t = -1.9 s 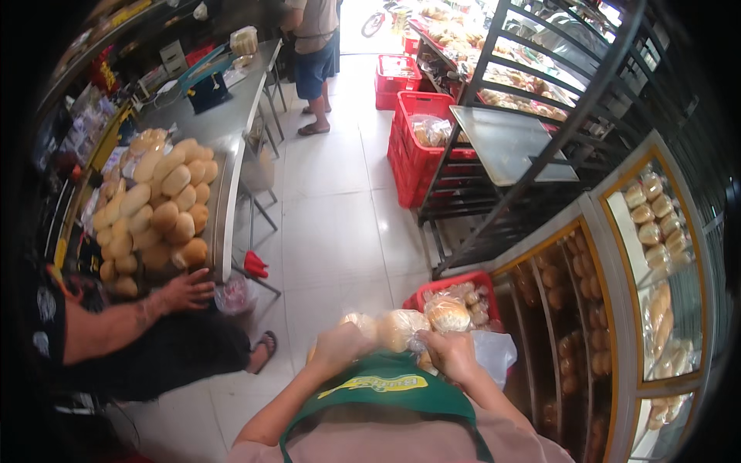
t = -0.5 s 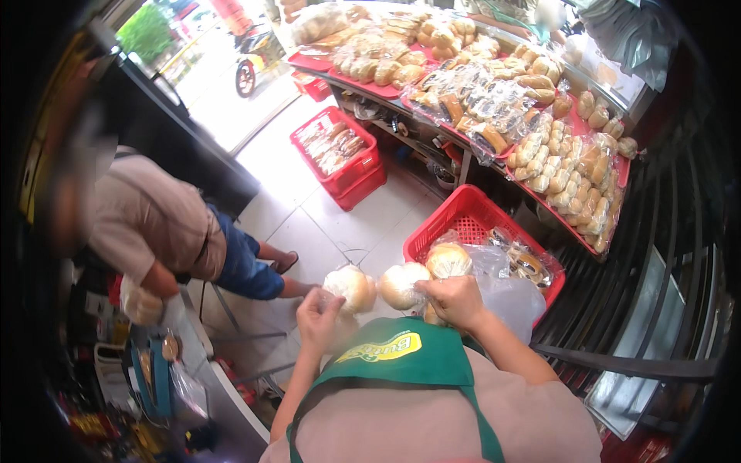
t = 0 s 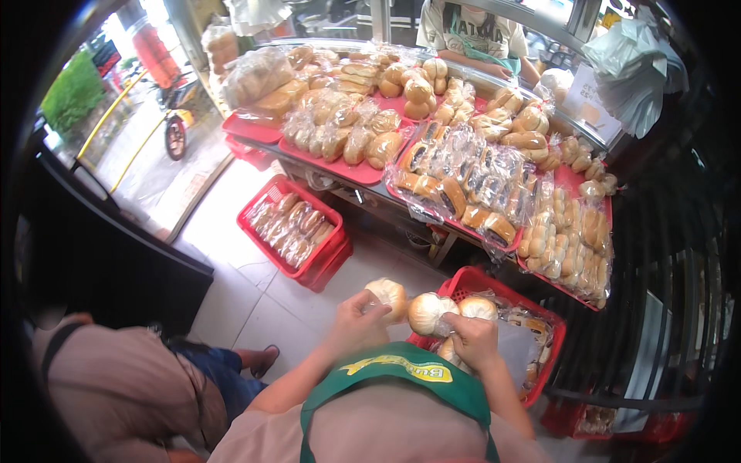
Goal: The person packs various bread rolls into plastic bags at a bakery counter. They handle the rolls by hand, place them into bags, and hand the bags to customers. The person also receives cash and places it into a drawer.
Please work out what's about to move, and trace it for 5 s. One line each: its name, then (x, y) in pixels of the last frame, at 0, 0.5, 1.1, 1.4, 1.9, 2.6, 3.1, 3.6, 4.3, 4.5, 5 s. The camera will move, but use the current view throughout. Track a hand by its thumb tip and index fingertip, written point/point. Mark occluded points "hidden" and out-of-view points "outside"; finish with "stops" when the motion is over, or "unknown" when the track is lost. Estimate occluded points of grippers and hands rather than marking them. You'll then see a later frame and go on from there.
translucent plastic carrier bag: (513, 351) (527, 249) (522, 145) (526, 141) (489, 115) (528, 150) (541, 172) (542, 156) (491, 124) (510, 157) (505, 157)
wrapped pack of bread rolls: (455, 351) (425, 265) (456, 132) (449, 135) (449, 135) (469, 147) (484, 156) (483, 166) (504, 167) (498, 150) (500, 148)
wrapped pack of bread rolls: (477, 309) (451, 223) (493, 108) (481, 110) (481, 110) (481, 110) (481, 110) (481, 110) (481, 110) (481, 110) (474, 114)
wrapped pack of bread rolls: (432, 314) (399, 219) (452, 102) (443, 112) stops
wrapped pack of bread rolls: (354, 368) (314, 242) (413, 120) (408, 139) (408, 113) stops
wrapped pack of bread rolls: (386, 300) (338, 194) (424, 90) (407, 99) stops
left hand: (388, 307)/(380, 308) (346, 196)/(341, 198) (423, 79)/(414, 71) (410, 115)/(399, 93) (488, 135)/(495, 123) (502, 112)/(516, 89) (473, 163)/(502, 140) (486, 160)/(528, 158) (501, 180)/(515, 163) (509, 168)/(522, 153) (487, 143)/(502, 142)
right hand: (451, 330)/(445, 319) (445, 218)/(436, 197) (461, 98)/(460, 90) (496, 96)/(500, 86) (508, 68)/(512, 56) (563, 213)/(569, 204) (566, 195)/(564, 191) (554, 174)/(559, 150) (511, 153)/(512, 130) (553, 190)/(558, 172) (545, 215)/(551, 199)

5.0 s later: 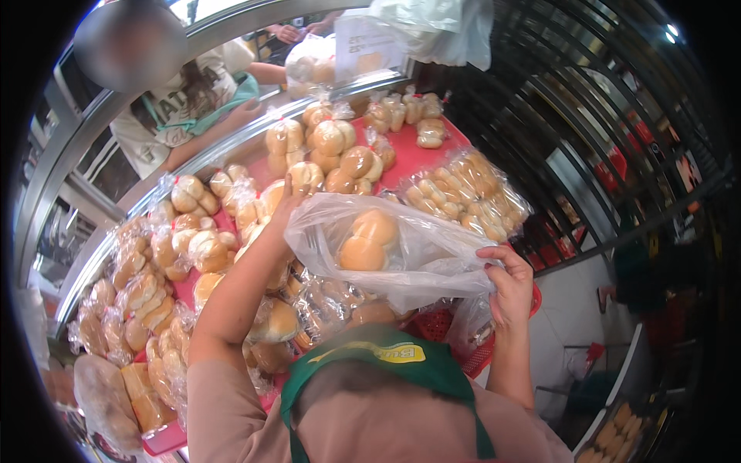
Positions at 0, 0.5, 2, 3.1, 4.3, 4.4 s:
translucent plastic carrier bag: (388, 249) (416, 256) (413, 246) (428, 251) (388, 233) (390, 222)
wrapped pack of bread rolls: (368, 241) hidden (373, 242) (381, 249) (345, 247) (344, 244)
wrapped pack of bread rolls: (276, 203) (362, 182) (290, 164) (445, 258) (399, 239) (395, 235)
left hand: (320, 218)/(328, 197) (374, 200)/(335, 141) (316, 152)/(259, 126) (455, 280)/(447, 243) (414, 266)/(419, 238) (414, 262)/(420, 237)
right hand: (488, 273)/(482, 256) (477, 258)/(482, 216) (488, 255)/(489, 200) (486, 258)/(487, 202) (447, 200)/(444, 195) (453, 183)/(449, 177)

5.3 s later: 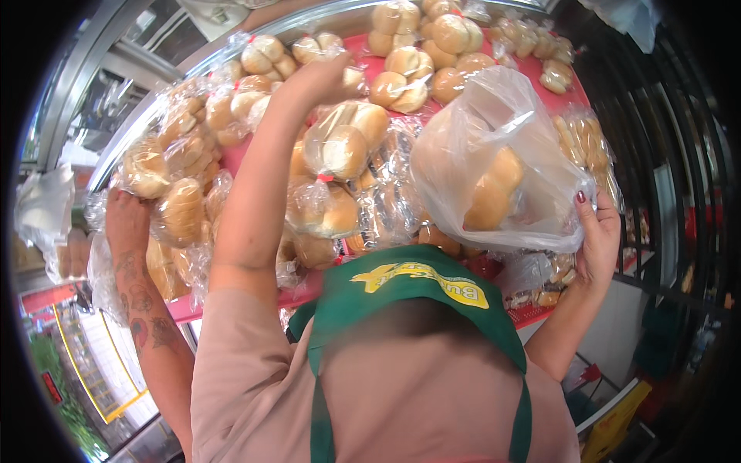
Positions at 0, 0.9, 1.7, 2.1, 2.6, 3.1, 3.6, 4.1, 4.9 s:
translucent plastic carrier bag: (496, 168) (511, 212) (506, 185) (453, 145) (460, 153) (466, 145) (464, 123) (463, 153) (495, 149)
wrapped pack of bread rolls: (494, 189) (498, 195) (539, 213) (510, 154) (503, 168) (499, 169) (498, 176) (496, 182) hidden
wrapped pack of bread rolls: (345, 139) (558, 116) (464, 150) (414, 132) (411, 123) (406, 123) hidden hidden hidden
wrapped pack of bread rolls: (322, 210) (322, 210) (322, 210) (322, 210) (322, 210) (319, 202) (537, 161) (441, 121) (448, 111)
wrapped pack of bread rolls: (299, 160) (299, 160) (299, 160) (299, 160) (299, 160) (299, 160) (299, 160) (299, 160) (550, 151)
left hand: (370, 96)/(355, 52) (548, 120)/(493, 29) (443, 161)/(465, 114) (495, 184)/(517, 152) (325, 182)/(329, 133) (321, 207)/(334, 163) (527, 186)/(542, 107) (312, 120)/(319, 95) (545, 162)/(527, 88)
right hand: (579, 193)/(577, 178) (589, 194)/(584, 183) (629, 199)/(620, 186) (584, 152)/(579, 141) (620, 166)/(619, 148) (619, 180)/(631, 129) (678, 179)/(655, 118) (668, 186)/(646, 123) (661, 200)/(643, 121)

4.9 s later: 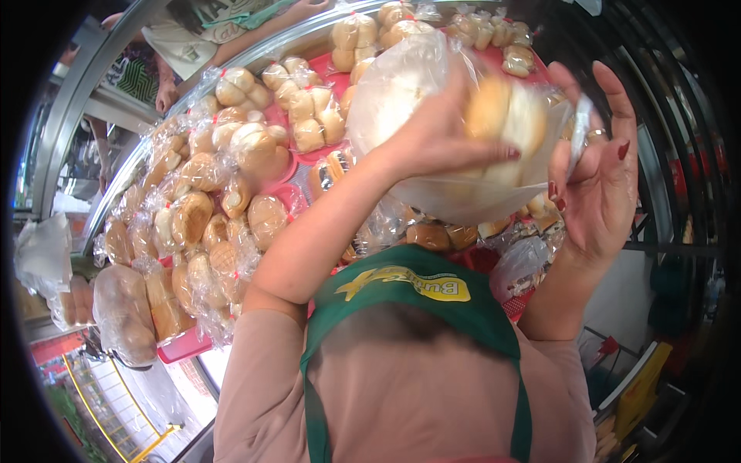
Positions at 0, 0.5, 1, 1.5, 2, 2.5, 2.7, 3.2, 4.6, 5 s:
translucent plastic carrier bag: (452, 133) (481, 144) (472, 151) (444, 148) (442, 209) (392, 223) (372, 209) (374, 202) (392, 189) (383, 191)
wrapped pack of bread rolls: (399, 106) (428, 117) (430, 135) (408, 118) hidden hidden hidden hidden hidden hidden
wrapped pack of bread rolls: (505, 125) (509, 166) (497, 146) (475, 144) hidden hidden hidden hidden hidden hidden
left hand: (505, 138)/(478, 74) (495, 187)/(523, 152) (445, 103)/(441, 76) (374, 50)/(391, 31) (510, 99)/(538, 93) (416, 168)/(432, 165) (403, 113)/(420, 110) (414, 111)/(429, 100) (390, 183)/(381, 175) (402, 190)/(401, 176)
right hand: (621, 141)/(590, 74) (609, 140)/(588, 92) (590, 186)/(582, 136) (542, 80)/(529, 54) (477, 10)/outside (435, 89)/(425, 79) (418, 146)/(396, 143) (430, 149)/(424, 137) (470, 153)/(472, 137) (447, 175)/(435, 167)

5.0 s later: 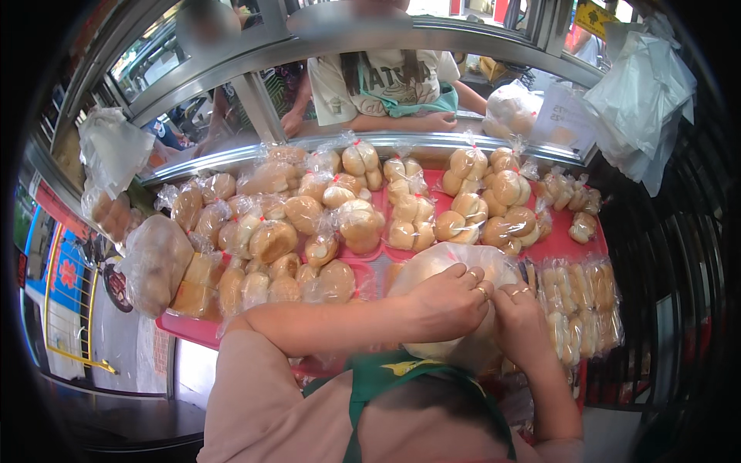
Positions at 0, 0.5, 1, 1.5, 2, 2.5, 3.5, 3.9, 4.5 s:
left hand: (468, 311)/(472, 301) (450, 318)/(450, 307) (472, 315)/(481, 309) (475, 302)/(478, 278) (474, 315)/(485, 298) (465, 317)/(478, 300) (462, 315)/(480, 299) (457, 313)/(480, 300) (466, 322)/(483, 302)
right hand: (503, 312)/(497, 303) (496, 322)/(494, 321) (475, 321)/(471, 317) (482, 311)/(485, 304) (486, 317)/(485, 311) (479, 311)/(477, 310) (460, 432)/(427, 400) (386, 387)/(367, 364) (461, 340)/(436, 302)

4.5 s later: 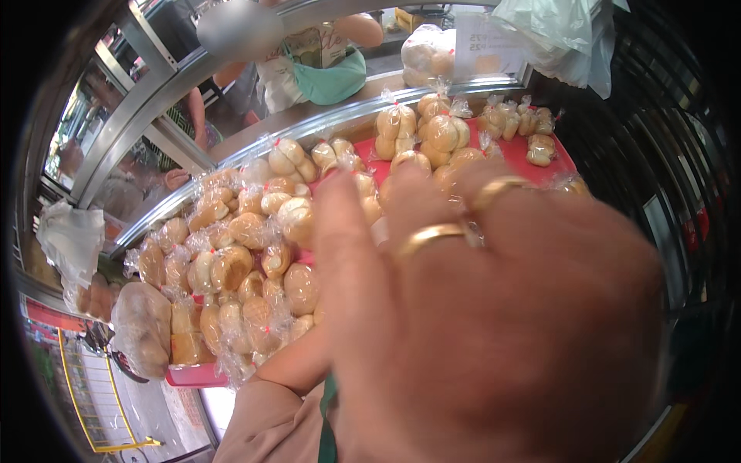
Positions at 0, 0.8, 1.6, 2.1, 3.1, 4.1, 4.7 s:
translucent plastic carrier bag: (420, 269) (405, 255) (466, 250) (459, 242) (363, 115) (226, 64) hidden
purple 100 banknote: hidden hidden (209, 40) (194, 28) (247, 226) (283, 232) (406, 231)
left hand: (430, 291)/(443, 264) (455, 225)/(460, 209) (397, 189)/(393, 159) (213, 33)/(145, 27) (253, 227)/(256, 218) (288, 236)/(288, 225) (360, 251)/(344, 223)
right hand: (362, 348)/(315, 315) (549, 243)/(537, 233) (498, 252)/(474, 246) (488, 246)/(464, 240) (402, 115)/(367, 112) (344, 5)/(292, 22) (396, 216)/(381, 209)

